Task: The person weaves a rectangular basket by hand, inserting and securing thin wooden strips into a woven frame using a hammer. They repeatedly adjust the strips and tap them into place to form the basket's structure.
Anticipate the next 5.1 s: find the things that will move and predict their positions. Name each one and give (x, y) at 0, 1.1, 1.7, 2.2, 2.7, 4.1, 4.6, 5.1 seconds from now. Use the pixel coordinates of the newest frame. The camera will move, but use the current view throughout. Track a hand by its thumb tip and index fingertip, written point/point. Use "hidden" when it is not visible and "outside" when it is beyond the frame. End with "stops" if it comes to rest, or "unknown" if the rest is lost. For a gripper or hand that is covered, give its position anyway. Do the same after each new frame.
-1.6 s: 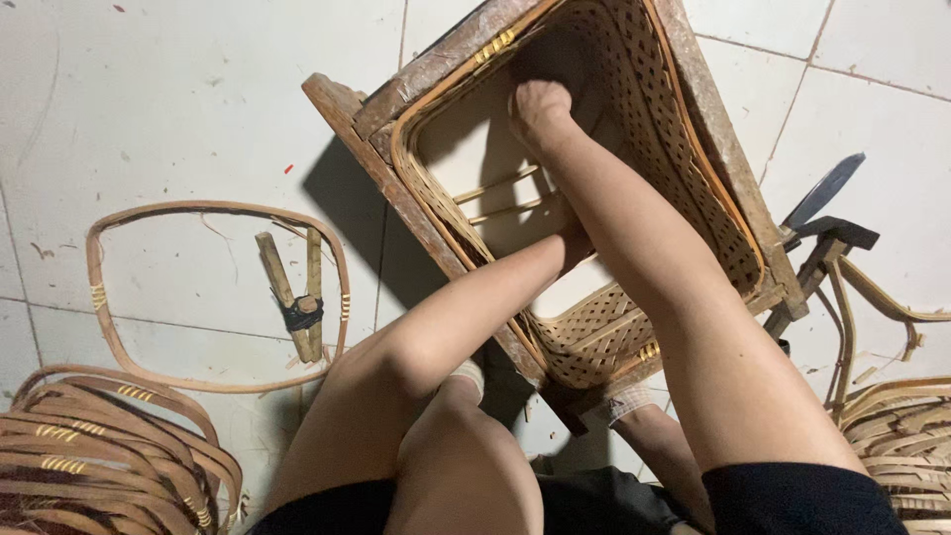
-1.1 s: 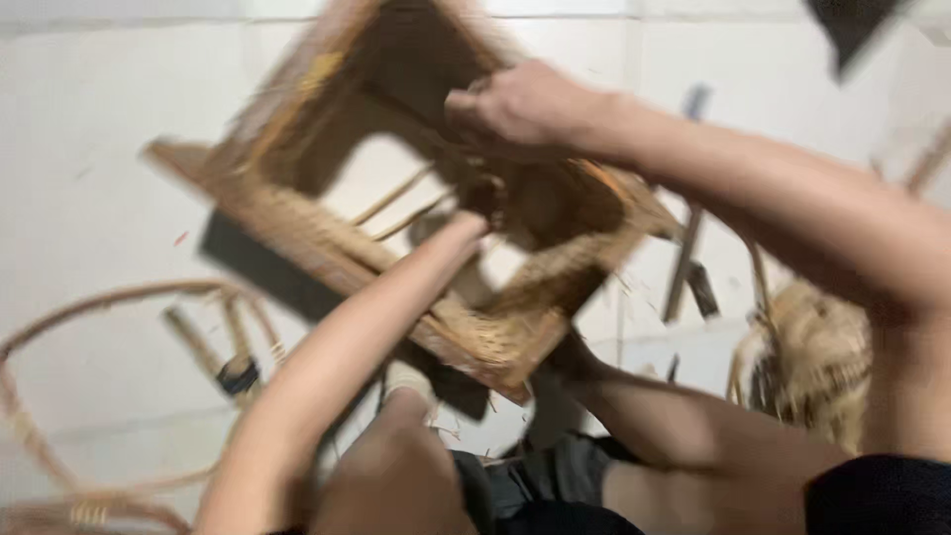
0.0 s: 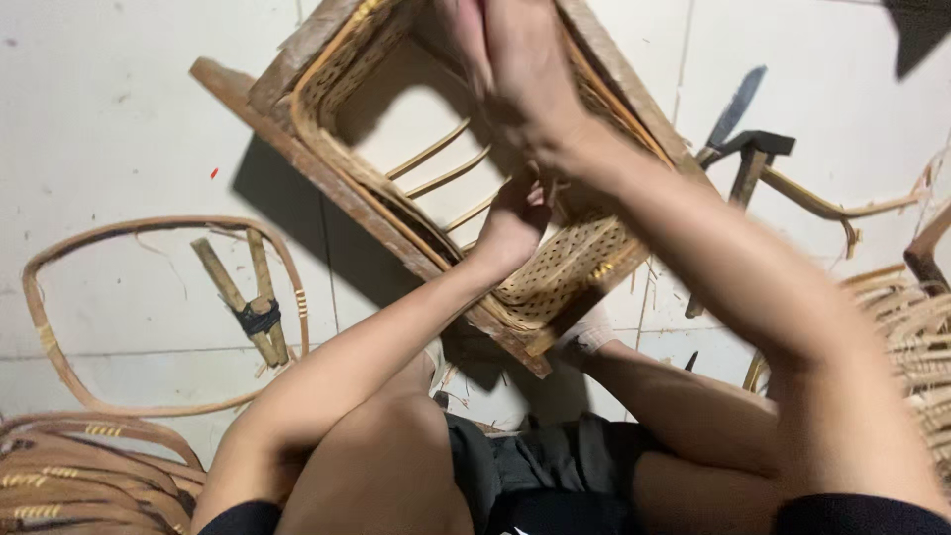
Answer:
wooden mold with woven basket: (453, 156) (453, 156) (453, 156) (453, 156) (453, 156) (531, 72) (526, 101) (529, 92)
long bamboo rib strip: hidden (532, 220) (503, 233) (467, 189) (514, 183) (524, 44) (525, 79) (529, 76)
left hand: (546, 203)/(557, 172) (513, 193)/(518, 192) (483, 157)/(499, 155) (494, 164)/(488, 172) (567, 475)/(625, 429) (278, 100)/(273, 76) (293, 102)/(298, 89) (358, 89)/(321, 59)
right hand: (460, 8)/outside (446, 85)/(441, 49) (419, 95)/(411, 74) (419, 115)/(424, 116) (643, 255)/(639, 247) (686, 134)/(696, 101) (664, 133)/(676, 102) (668, 206)/(682, 188)

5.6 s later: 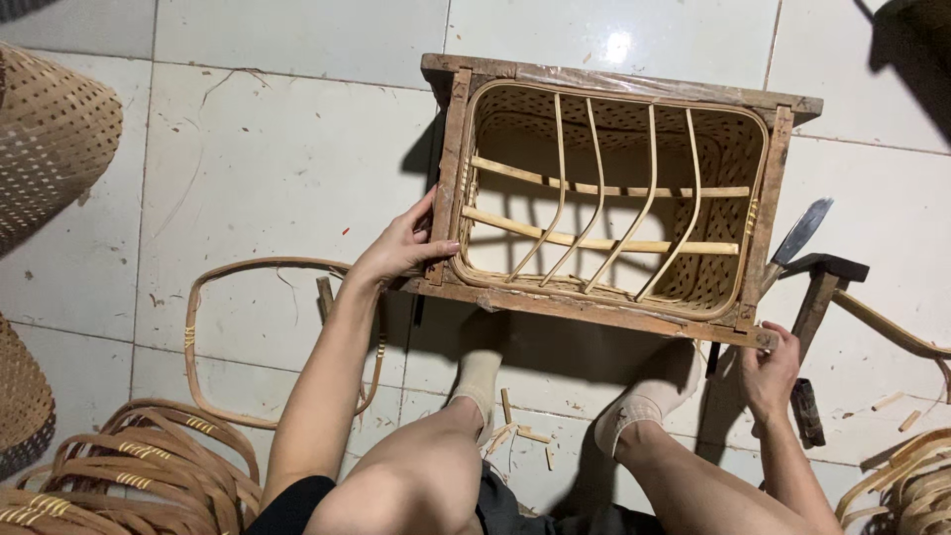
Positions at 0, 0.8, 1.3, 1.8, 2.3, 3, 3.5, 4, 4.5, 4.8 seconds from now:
wooden mold with woven basket: (609, 201) (571, 205) (564, 212) (578, 214) (472, 42) outside outside stops
wooden mold with bamboo ribs: (918, 45) (918, 45) (918, 45) (918, 45) (918, 45) (918, 45) (918, 45) outside outside (880, 173)
hammer: (811, 312) (811, 312) (811, 312) (811, 312) (811, 312) (852, 338) (915, 430) stops
knife with wooden handle: (791, 245) (791, 245) (791, 245) (791, 245) (791, 245) (812, 249) outside stops
long bamboo rib strip: (609, 190) (595, 196) (593, 200) (593, 197) (489, 17) outside outside stops
left hand: (456, 249)/(436, 185) (544, 330)/(565, 308) (595, 328)/(641, 318) (616, 327)/(652, 319) (484, 178)/(512, 151) (530, 139)/(530, 128) (683, 232)/(705, 193) (797, 423)/(812, 424) (727, 252)/(767, 220) (671, 227)/(734, 214)
right hand: (749, 335)/(760, 320) (747, 351)/(746, 330) (714, 342)/(716, 326) (711, 368)/(708, 345) (597, 261)/(606, 225) (769, 278)/(804, 243) outside outside (772, 179)/(794, 136) outside

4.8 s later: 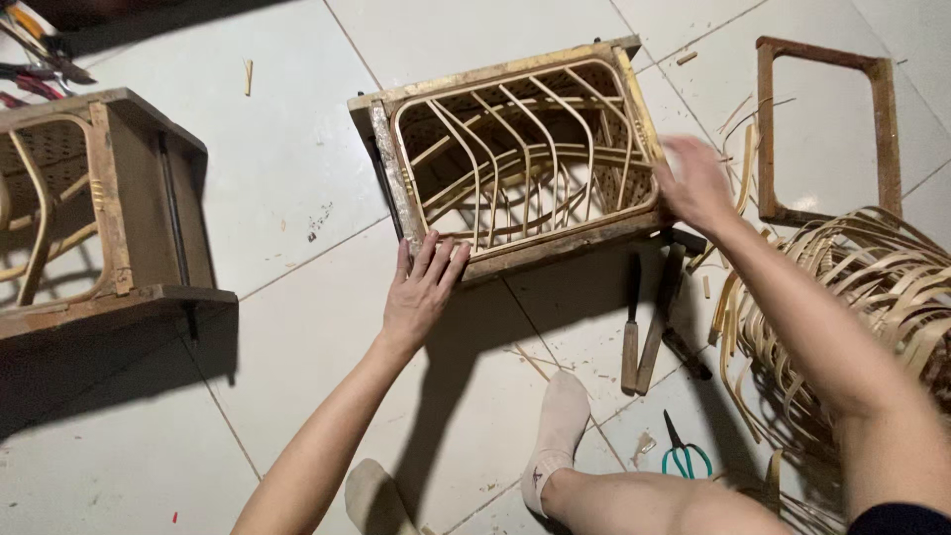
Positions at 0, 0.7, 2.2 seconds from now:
wooden mold with bamboo ribs: (513, 160) (398, 202) (456, 304)
left hand: (438, 281)/(463, 244) (459, 301)/(447, 272) (453, 410)/(445, 406)
right hand: (642, 170)/(649, 146) (471, 445)/(452, 426) (374, 355)/(401, 361)

